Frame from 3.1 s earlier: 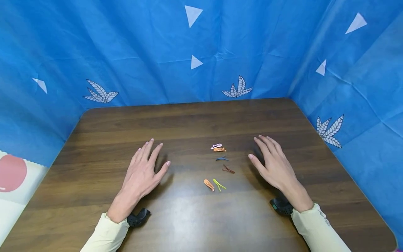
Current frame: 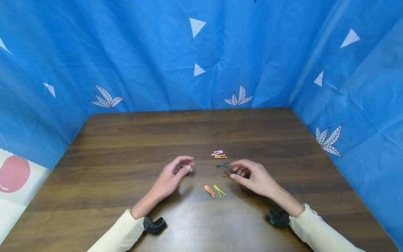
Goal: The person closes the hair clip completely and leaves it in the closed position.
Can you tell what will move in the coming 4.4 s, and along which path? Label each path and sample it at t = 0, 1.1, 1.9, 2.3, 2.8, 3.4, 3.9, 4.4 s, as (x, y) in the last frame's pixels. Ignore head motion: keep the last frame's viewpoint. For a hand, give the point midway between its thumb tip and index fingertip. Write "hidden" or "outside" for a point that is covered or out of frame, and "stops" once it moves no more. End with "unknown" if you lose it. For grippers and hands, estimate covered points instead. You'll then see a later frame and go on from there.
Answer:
red snap hair clip: (227, 176) (228, 176) (228, 177) (225, 176) (219, 174) (210, 174) stops
left hand: (190, 164) (206, 168) (205, 170) (206, 171) (207, 173) (208, 177) stops
right hand: (231, 174) (228, 179) (229, 181) (227, 179) (222, 177) (213, 177) stops

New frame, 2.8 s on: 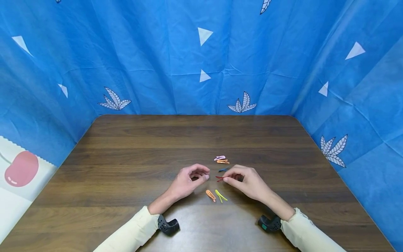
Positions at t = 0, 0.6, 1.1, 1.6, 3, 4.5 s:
red snap hair clip: (221, 178) (211, 178) (211, 178) (212, 177) (212, 182) (212, 181)
right hand: (223, 181) (215, 181) stops

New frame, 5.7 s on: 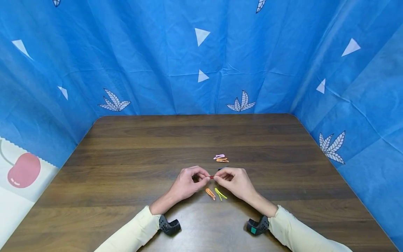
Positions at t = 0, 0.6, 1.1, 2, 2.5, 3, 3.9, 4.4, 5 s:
red snap hair clip: (212, 177) (211, 174) (213, 175) (219, 167) (227, 154) (230, 148) stops
right hand: (214, 180) (215, 176) (214, 178) (220, 169) (229, 156) (233, 150) stops

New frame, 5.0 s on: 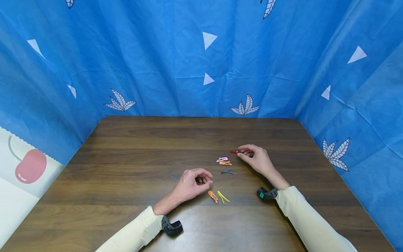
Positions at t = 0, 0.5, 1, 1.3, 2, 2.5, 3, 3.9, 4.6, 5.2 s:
light pink snap hair clip: (222, 159) (222, 159) (222, 159) (222, 160) (223, 160) (224, 157) (224, 158) (218, 171) (214, 179) (215, 180)
right hand: (239, 153) (232, 157) (226, 159) (225, 160) (225, 160) (227, 158) (228, 160) (221, 174) (218, 180) (218, 181)

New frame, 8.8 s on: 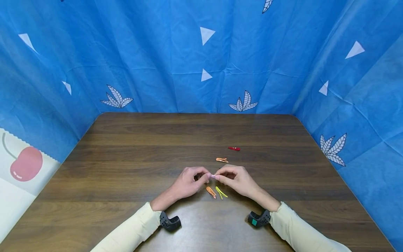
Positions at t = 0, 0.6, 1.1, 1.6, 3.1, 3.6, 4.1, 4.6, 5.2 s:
light pink snap hair clip: (213, 176) (213, 174) (216, 174) (213, 178) (213, 175) (220, 168) (229, 157) (234, 153) (235, 151)
right hand: (215, 180) (215, 178) (216, 177) (217, 177) (215, 178) (222, 170) (231, 160) (236, 154) (238, 153)

